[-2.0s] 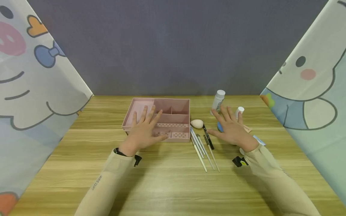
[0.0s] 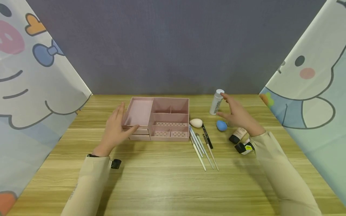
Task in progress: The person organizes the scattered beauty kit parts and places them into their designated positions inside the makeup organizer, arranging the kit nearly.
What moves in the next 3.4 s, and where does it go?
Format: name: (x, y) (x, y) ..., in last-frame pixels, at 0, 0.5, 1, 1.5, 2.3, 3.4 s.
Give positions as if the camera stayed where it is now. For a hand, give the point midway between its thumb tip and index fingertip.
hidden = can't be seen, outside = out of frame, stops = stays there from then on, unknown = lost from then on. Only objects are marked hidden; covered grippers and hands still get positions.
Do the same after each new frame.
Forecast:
white bottle with printed label: (217, 102) (217, 102) (217, 102) (216, 102) (213, 100) (195, 90)
right hand: (222, 103) (226, 88) (221, 88) (220, 91) (216, 88) (196, 77)

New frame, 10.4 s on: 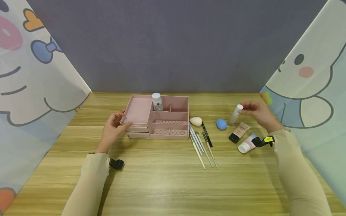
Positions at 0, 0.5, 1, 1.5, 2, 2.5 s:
slim beige bottle with white cap: (235, 115) (235, 115) (235, 115) (232, 108) (223, 102) (210, 96)
right hand: (242, 109) (242, 107) (240, 107) (237, 101) (227, 91) (214, 85)

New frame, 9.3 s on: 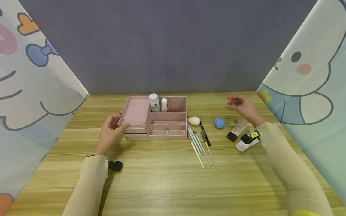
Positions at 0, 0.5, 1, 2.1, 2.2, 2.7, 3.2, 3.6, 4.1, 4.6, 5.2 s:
beige BB cream tube with black cap: (237, 130) (237, 130) (237, 130) (237, 125) (238, 124) (238, 119) (232, 111) (224, 107) (212, 101) (200, 97) (186, 94)
right hand: (230, 102) (240, 113) (244, 122) (243, 119) (244, 117) (244, 110) (238, 101) (229, 96) (216, 90) (203, 85) (187, 82)

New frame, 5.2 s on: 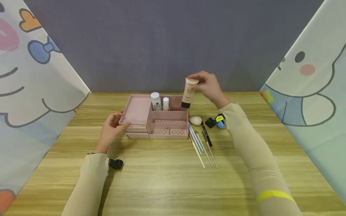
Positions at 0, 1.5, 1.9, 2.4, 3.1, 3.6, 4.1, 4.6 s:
beige BB cream tube with black cap: (189, 93) (175, 105) stops
right hand: (189, 81) (174, 98) (172, 102) (173, 101) (184, 95) (200, 96) (219, 100) (237, 108)

